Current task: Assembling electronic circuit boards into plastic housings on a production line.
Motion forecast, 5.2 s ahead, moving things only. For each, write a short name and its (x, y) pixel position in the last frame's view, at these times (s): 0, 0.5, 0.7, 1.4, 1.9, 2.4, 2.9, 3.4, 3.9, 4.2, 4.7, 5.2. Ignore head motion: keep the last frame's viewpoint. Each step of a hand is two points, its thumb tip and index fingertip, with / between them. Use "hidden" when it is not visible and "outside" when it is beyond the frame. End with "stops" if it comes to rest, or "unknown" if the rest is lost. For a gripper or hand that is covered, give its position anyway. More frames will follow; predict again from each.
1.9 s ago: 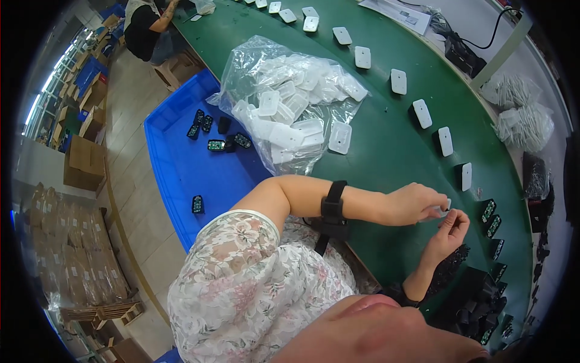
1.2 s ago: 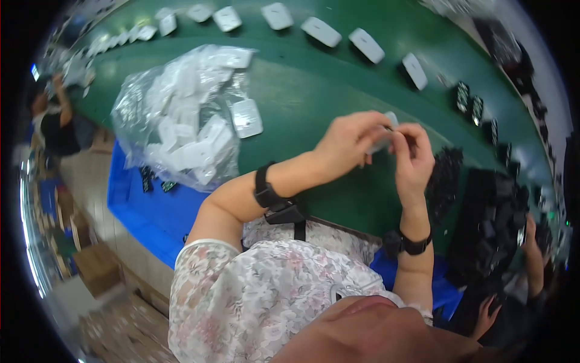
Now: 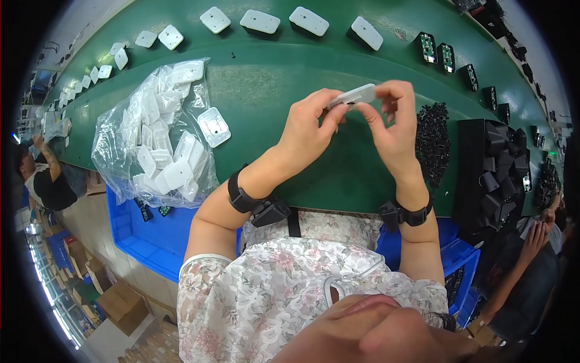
white plastic cover: (353, 95) (362, 101) (342, 86) (326, 94) (352, 93) (344, 110) (350, 105) (357, 99) (363, 94) (364, 88) (384, 41) (385, 33)
black housing with circuit board: (427, 47) (427, 47) (427, 47) (396, 70) (392, 110) (351, 103) (343, 102) (357, 94) (352, 85) (351, 77) (370, 34) (376, 37)
small black pin: (351, 103) (354, 102) (335, 83) (345, 87) (353, 90) hidden hidden hidden hidden hidden hidden hidden
left hand: (346, 108)/(345, 102) (345, 107)/(345, 91) (319, 82)/(318, 75) (334, 111)/(318, 81) (342, 102)/(348, 72) (317, 96)/(346, 79) (316, 108)/(341, 87) (343, 97)/(343, 74) (350, 92)/(349, 91) (349, 88)/(355, 85) (352, 120)/(346, 98) (229, 144)/(215, 113)
right hand: (362, 101)/(374, 95) (362, 105)/(372, 100) (364, 84)/(371, 76) (405, 63)/(413, 50) (397, 114)/(404, 92) (368, 108)/(365, 84) (363, 114)/(355, 89) (369, 86)/(363, 68) (367, 89)/(367, 69) (374, 82)/(373, 67) (386, 30)/(384, 22) (380, 25)/(379, 24)

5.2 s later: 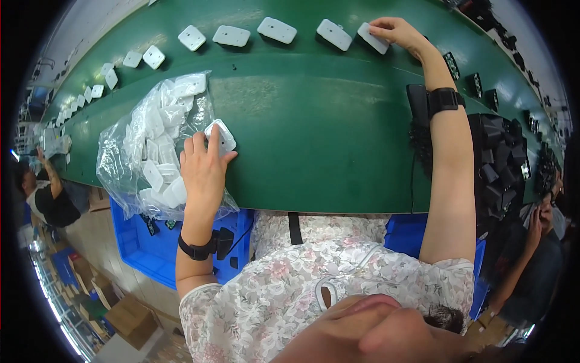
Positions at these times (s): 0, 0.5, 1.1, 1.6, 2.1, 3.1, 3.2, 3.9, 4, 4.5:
white plastic cover: (373, 37) (350, 37) stops
white plastic cover: (221, 136) (255, 123) (348, 103) (344, 101) (342, 106) (350, 105) (350, 105) (354, 106) (337, 98) (321, 107)
black housing with circuit board: (364, 42) (344, 43) stops
black housing with circuit board: (413, 51) (413, 51) (413, 51) (413, 51) (413, 51) (413, 51) (413, 51) (413, 51) (413, 51) (393, 51)
small black pin: hidden hidden hidden (369, 103) (351, 111) (347, 111) (347, 111) (348, 102) (331, 94) (318, 105)
left hand: (231, 155)/(216, 126) (243, 137)/(245, 113) (335, 102)/(343, 85) (337, 105)/(347, 96) (342, 112)/(347, 106) (341, 113)/(342, 109) (342, 113)/(343, 110) (331, 103)/(333, 91) (318, 95)/(320, 86) (324, 111)/(312, 85)
right hand: (368, 30)/(367, 28) (424, 90)/(426, 83) (417, 114)/(421, 112) (369, 108)/(370, 102) (355, 114)/(357, 103) (352, 116)/(361, 113) (354, 115)/(364, 111) (361, 107)/(366, 103) (377, 79)/(382, 73) (389, 47)/(400, 34)

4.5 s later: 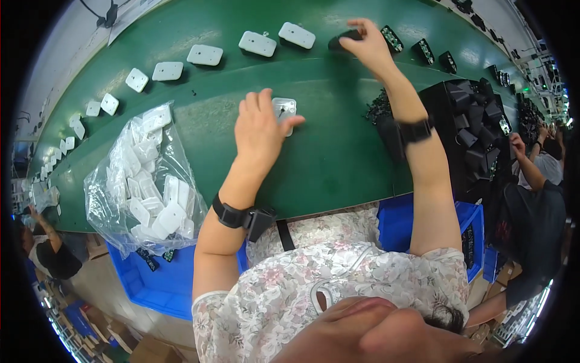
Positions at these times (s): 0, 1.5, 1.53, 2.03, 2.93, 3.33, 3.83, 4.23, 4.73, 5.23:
white plastic cover: (284, 113) hidden hidden hidden (308, 96) (311, 94) (335, 38) (339, 31) (307, 36) (307, 36)
black housing with circuit board: (344, 42) (301, 118) (301, 118) (298, 108) (297, 86) (301, 81) (328, 23) (332, 40) (300, 43) (300, 43)
left hand: (289, 116)/(272, 93) (273, 140)/(287, 110) (273, 140)/(287, 110) (281, 124)/(285, 96) (299, 98)/(295, 95) (298, 96)/(299, 92) (306, 99)/(291, 83) (177, 176)/(176, 171) (173, 184)/(164, 178) (175, 164)/(168, 151)
right hand: (342, 38)/(351, 23) (312, 126)/(295, 110) (312, 126)/(294, 111) (308, 110)/(298, 97) (326, 77)/(309, 70) (314, 91)/(313, 66) (334, 30)/(333, 14) (332, 24)/(331, 21) (347, 25)/(342, 16) (359, 110)/(360, 105)

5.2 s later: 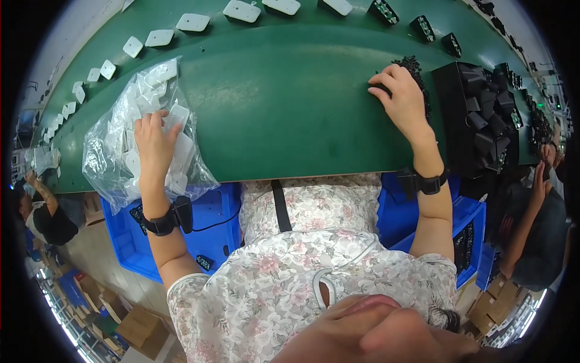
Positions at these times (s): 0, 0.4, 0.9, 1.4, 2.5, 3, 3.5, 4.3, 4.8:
white plastic cover: (177, 118) (233, 80) (324, 60) (319, 63) (320, 58) (324, 61) (319, 61) (323, 89) (281, 79)
small black pin: hidden hidden (334, 63) (322, 69) (317, 67) (316, 72) (316, 69) (288, 71) (276, 73)
left hand: (171, 126)/(164, 112) (218, 88)/(224, 67) (323, 74)/(323, 62) (312, 75)/(313, 66) (310, 76)/(311, 69) (314, 76)/(313, 71) (311, 73)/(310, 72) (315, 91)/(313, 91) (265, 58)/(270, 63)
right hand: (376, 86)/(378, 82) (377, 82)/(378, 78) (336, 53)/(344, 49) (329, 70)/(330, 65) (327, 67)/(333, 64) (326, 67)/(333, 67) (322, 67)/(337, 63) (325, 91)/(326, 86) (391, 59)/(394, 36)

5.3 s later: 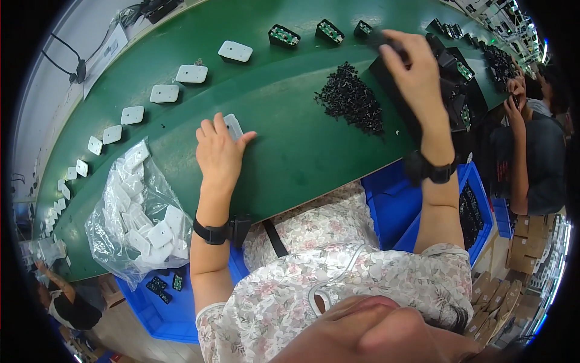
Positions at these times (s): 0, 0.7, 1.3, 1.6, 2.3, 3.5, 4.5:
white plastic cover: (232, 128) (239, 133) hidden hidden (228, 24) (218, 39) (218, 39)
black housing with circuit board: (386, 45) (261, 123) (243, 133) (251, 130) (224, 29) (217, 48) (217, 48)
left hand: (248, 133)/(219, 114) (239, 138)/(238, 108) (230, 156)/(241, 125) (246, 147)/(241, 120) (246, 112)/(241, 103) (220, 158)/(210, 157) (190, 158)/(174, 130)
right hand: (387, 50)/(388, 34) (288, 128)/(274, 108) (269, 136)/(247, 122) (271, 130)/(253, 110) (256, 17)/(253, 10) (345, 87)/(344, 75) (319, 75)/(319, 72)

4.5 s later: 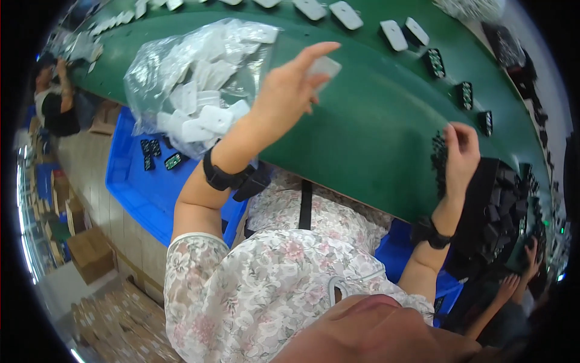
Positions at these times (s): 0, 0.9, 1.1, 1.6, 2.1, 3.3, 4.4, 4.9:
white plastic cover: (323, 73) (399, 107) (395, 114) (399, 106) (400, 108) (366, 104) hidden hidden
black housing with circuit board: (434, 63) (434, 63) (434, 63) (434, 63) (434, 63) (417, 45) (386, 110) (385, 107)
small black pin: hidden (398, 117) (397, 113) (394, 112) (394, 113) (367, 98) hidden hidden
left hand: (315, 83)/(328, 51) (388, 114)/(397, 110) (386, 113)/(393, 110) (390, 119)/(389, 110) (391, 117)/(389, 113) (366, 80)/(362, 76) (353, 103)/(382, 94) (352, 115)/(379, 97)
right hand: (450, 127)/(450, 124) (406, 117)/(405, 113) (403, 118)/(405, 113) (400, 116)/(405, 116) (392, 119)/(403, 118) (408, 48)/(428, 37) (391, 118)/(391, 99) (391, 124)/(385, 101)

